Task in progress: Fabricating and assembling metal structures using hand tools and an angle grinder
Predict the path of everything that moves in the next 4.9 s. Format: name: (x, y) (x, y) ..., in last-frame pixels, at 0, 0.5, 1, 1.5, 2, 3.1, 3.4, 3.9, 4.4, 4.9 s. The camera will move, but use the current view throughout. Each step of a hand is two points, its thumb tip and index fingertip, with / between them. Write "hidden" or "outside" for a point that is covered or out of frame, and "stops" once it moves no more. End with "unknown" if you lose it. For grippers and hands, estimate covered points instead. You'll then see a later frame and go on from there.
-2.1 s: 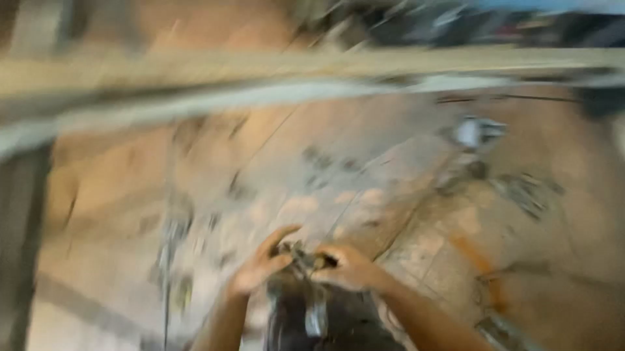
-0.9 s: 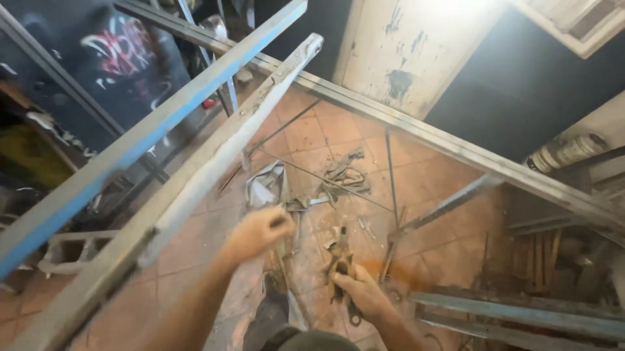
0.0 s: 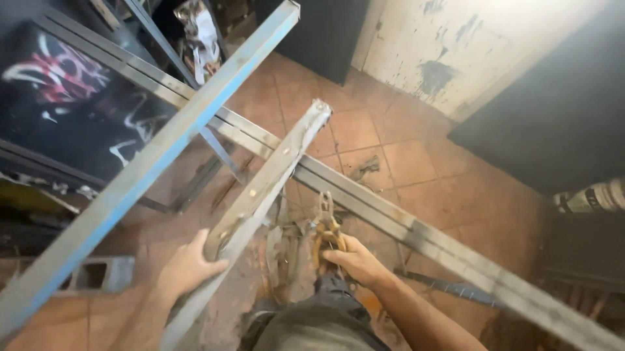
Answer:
yellow-handled pliers: (327, 226) (316, 185) (317, 164) (286, 117) (301, 111) (294, 116) (309, 116) (301, 132) (313, 126) (314, 126)
adjustable wrench: (320, 239) (329, 216) (330, 201) (353, 140) (347, 137) (355, 150) (362, 123) (360, 121) (358, 122) (351, 115)
long gray carpeted board with bolts: (229, 234) (255, 212) (255, 212) (255, 212) (255, 212) (261, 202) (271, 203) (274, 207) (277, 199) (276, 196)
left hand: (227, 263)/(208, 231) (295, 202)/(288, 188) (309, 167)/(305, 163) (283, 112)/(287, 117) (311, 110)/(310, 115) (312, 132)/(299, 122) (324, 133)/(304, 122) (311, 138)/(302, 135) (322, 137)/(312, 133) (322, 137)/(312, 132)
right hand: (324, 254)/(315, 248) (306, 212)/(300, 199) (313, 193)/(313, 190) (349, 143)/(337, 139) (347, 149)/(342, 121) (357, 150)/(351, 140) (356, 137)/(356, 116) (367, 131)/(358, 118) (368, 132)/(355, 118) (358, 120)/(344, 111)

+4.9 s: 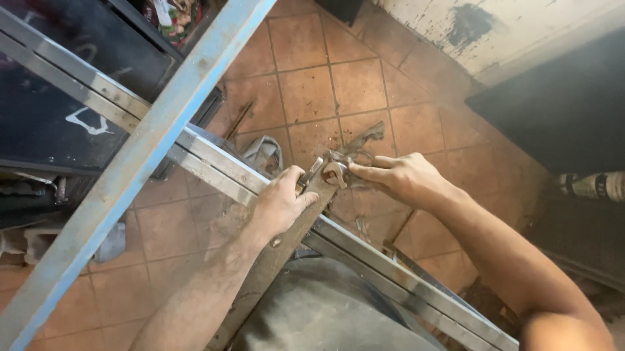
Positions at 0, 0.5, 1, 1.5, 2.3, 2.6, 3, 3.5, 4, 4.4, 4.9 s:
yellow-handled pliers: (308, 177) (305, 180) (385, 159) (346, 185) (298, 217) (298, 211) (298, 206) (296, 209) (297, 215) (298, 211) (296, 210)
adjustable wrench: (357, 175) (358, 176) (343, 172) (364, 178) (363, 178) (364, 178) (361, 178) (361, 196) (361, 158) (384, 168) (352, 217)
long gray carpeted board with bolts: (259, 273) (259, 273) (293, 223) (266, 285) (257, 289) (261, 287) (266, 279) (268, 284) (262, 287) stops
left hand: (318, 197)/(305, 184) (318, 197)/(302, 183) (404, 162)/(395, 167) (320, 234)/(298, 208) (310, 238)/(300, 205) (310, 236)/(296, 199) (313, 236)/(296, 201) (314, 241)/(296, 201) (314, 243)/(291, 210) (317, 236)/(293, 209) (306, 221)/(291, 212)
right hand: (367, 183)/(349, 169) (368, 184)/(354, 169) (371, 225)/(378, 189) (376, 182)/(382, 191) (367, 185)/(385, 181) (369, 187)/(388, 187) (369, 182)/(388, 197) (361, 216)/(374, 212) (370, 149)/(373, 140) (395, 192)/(393, 180) (354, 221)/(348, 232)

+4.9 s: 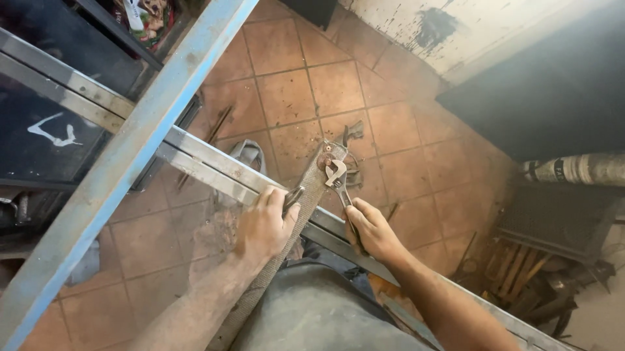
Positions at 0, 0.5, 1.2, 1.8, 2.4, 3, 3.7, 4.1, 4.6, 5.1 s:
yellow-handled pliers: (291, 200) (293, 201) (293, 206) (224, 243) (313, 233) (215, 213) (201, 188) (240, 155) (219, 173) (219, 173)
adjustable wrench: (347, 203) (341, 198) (355, 152) (311, 176) (370, 223) (247, 192) (246, 182) (251, 173) (246, 181) (246, 181)
long gray carpeted board with bolts: (260, 283) (262, 281) (262, 286) (250, 281) (250, 281) (250, 281) (250, 281) (250, 281) (258, 270) (259, 265)
small rusty nut: (328, 163) (328, 163) (328, 166) (263, 162) (188, 157) stops
left hand: (302, 210)/(286, 202) (312, 226)/(287, 201) (311, 225)/(286, 202) (238, 237)/(232, 231) (325, 244)/(325, 224) (228, 221)/(219, 206) (220, 191)/(208, 182) (248, 161)/(235, 139) (321, 169)/(322, 170) (331, 174)/(325, 166)
right hand: (349, 207)/(344, 218) (340, 204)/(335, 219) (364, 146)/(382, 134) (266, 207)/(269, 202) (406, 219)/(404, 218) (326, 210)/(318, 194) (323, 167)/(339, 160) (328, 169)/(333, 159) (350, 162)/(353, 160) (313, 172)/(311, 169)

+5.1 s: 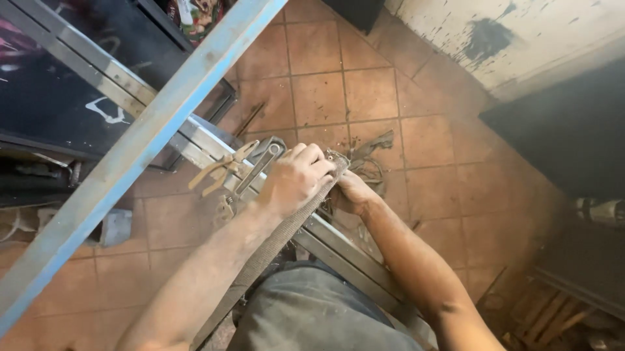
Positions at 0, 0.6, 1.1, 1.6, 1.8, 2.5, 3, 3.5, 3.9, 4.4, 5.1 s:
adjustable wrench: (250, 178) (250, 178) (250, 178) (250, 178) (250, 178) (253, 171) (299, 193) (368, 191) (359, 193) (371, 187) (365, 196)
long gray carpeted board with bolts: (259, 258) (264, 260) (263, 260) (247, 267) (249, 267) (238, 272) (238, 272) (251, 262) (260, 266) (257, 262) (267, 255)
left hand: (332, 179)/(327, 170) (338, 174)/(328, 169) (349, 169)/(319, 165) (264, 149)/(253, 145) (211, 144)/(202, 144) (250, 192)/(239, 185) (279, 192)/(279, 187) (323, 141)/(332, 161) (328, 143)/(333, 158) (338, 145)/(336, 160) (332, 161)/(338, 165)
right hand: (323, 174)/(320, 171) (322, 173)/(318, 167) (321, 175)/(318, 169) (318, 175)/(315, 171) (323, 176)/(320, 172) (341, 198)/(338, 198) (320, 197)/(314, 196) (376, 218)/(375, 203) (372, 222)/(368, 209) (372, 207)/(375, 207) (375, 220)/(371, 212)

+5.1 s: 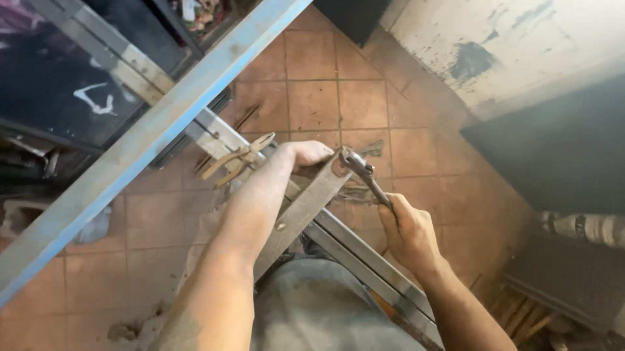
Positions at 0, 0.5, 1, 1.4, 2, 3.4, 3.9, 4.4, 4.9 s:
yellow-handled pliers: (239, 157) (243, 152) (251, 153) stops
adjustable wrench: (374, 187) (368, 190) (379, 187) (374, 183) (366, 183) (348, 151) (338, 147) (341, 150) (341, 154)
long gray carpeted board with bolts: (266, 248) (248, 258) (251, 257) (262, 254) (262, 254) (262, 255) (263, 250) stops
left hand: (334, 157)/(339, 162) (248, 171)/(232, 150) (322, 156)/(327, 148) (330, 166)/(344, 159) (328, 173)/(345, 166) (340, 162)/(340, 170) (334, 170)/(336, 176) (329, 169)/(334, 179) (331, 163)/(332, 156)
right hand: (383, 209)/(379, 201) (380, 213)/(371, 212) (387, 212)/(384, 198) (386, 208)/(379, 175) (376, 208)/(366, 178) (336, 178)/(355, 168) stops

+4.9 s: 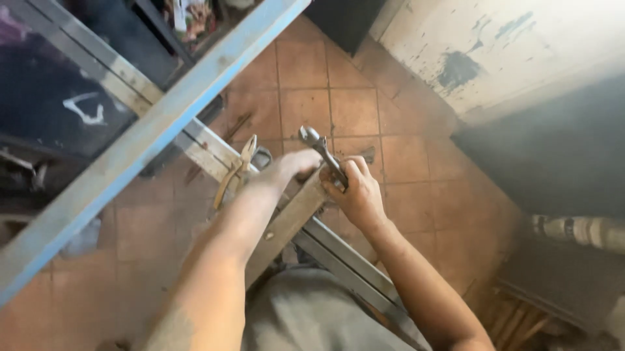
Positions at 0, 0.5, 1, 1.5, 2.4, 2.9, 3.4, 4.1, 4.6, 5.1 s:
adjustable wrench: (329, 160) (382, 188) (365, 251) (332, 236) (360, 226) (301, 235) outside outside outside (198, 332)
long gray carpeted board with bolts: (257, 256) (240, 267) stops
rusty round washer: (329, 173) (329, 173) (329, 173) (329, 173) (312, 172) (240, 257) outside outside outside outside
bolt with silver washer: hidden (302, 140) (260, 220) (272, 207) (294, 185) (239, 275) outside outside outside outside
left hand: (322, 169)/(324, 163) (309, 128)/(308, 134) (273, 196)/(264, 207) (339, 150)/(339, 153) (317, 164)/(310, 167) (219, 254)/(236, 235) outside outside outside outside
right hand: (325, 187)/(340, 174) (378, 204)/(381, 192) (362, 270)/(368, 272) (338, 248)/(342, 237) (360, 246)/(357, 240) (297, 268)/(307, 252) outside outside outside (211, 332)/(207, 311)

